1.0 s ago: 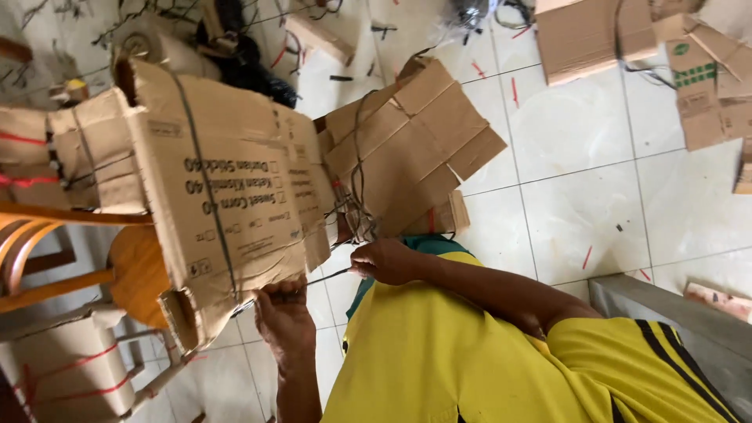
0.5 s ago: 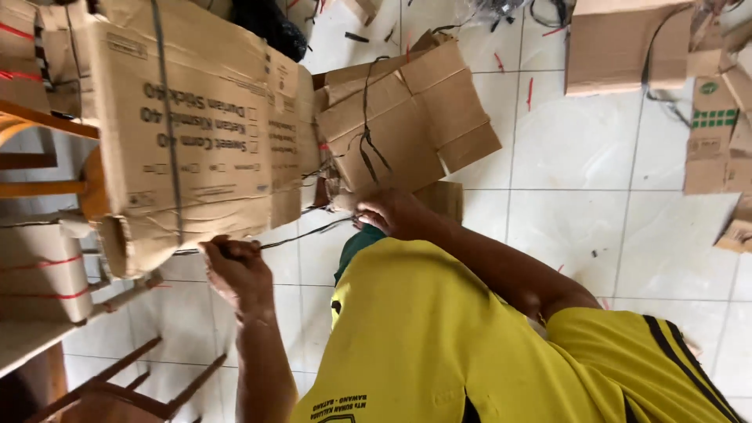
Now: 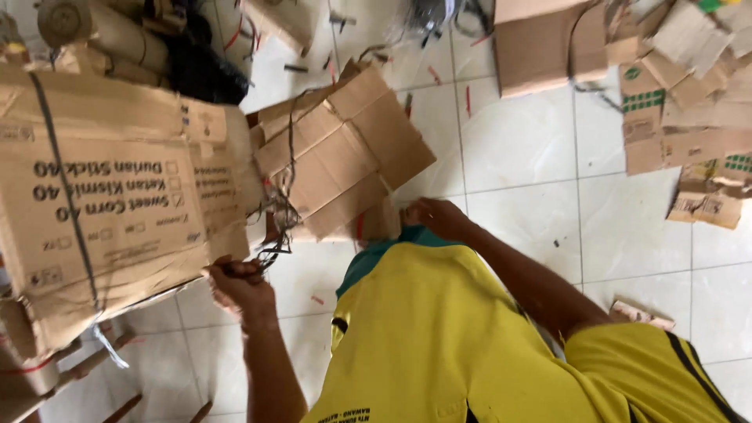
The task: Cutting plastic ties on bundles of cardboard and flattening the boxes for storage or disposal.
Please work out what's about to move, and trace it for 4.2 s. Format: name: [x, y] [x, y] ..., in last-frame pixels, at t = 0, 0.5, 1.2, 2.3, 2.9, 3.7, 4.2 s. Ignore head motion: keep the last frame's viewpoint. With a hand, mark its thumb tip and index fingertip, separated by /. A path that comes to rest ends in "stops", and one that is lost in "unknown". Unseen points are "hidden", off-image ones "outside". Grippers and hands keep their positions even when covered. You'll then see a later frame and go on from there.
black plastic tie: [266, 255] [270, 214] [270, 214] [270, 214] [270, 214] [270, 214] [219, 247]
red utility knife: [408, 105] [408, 105] [408, 105] [392, 38] [328, 164] [342, 164] [311, 168]
left hand: [207, 261]/[226, 257] [371, 249]/[359, 258] [432, 219]/[410, 233] [385, 245]/[377, 248] [366, 221]/[339, 235] [232, 284]/[223, 310] [144, 334]/[148, 321]
right hand: [413, 210]/[411, 197] [508, 154]/[504, 156] [422, 109]/[423, 112] [384, 43]/[384, 45] [333, 165]/[325, 162] [349, 165]/[340, 163] [316, 165]/[308, 167]

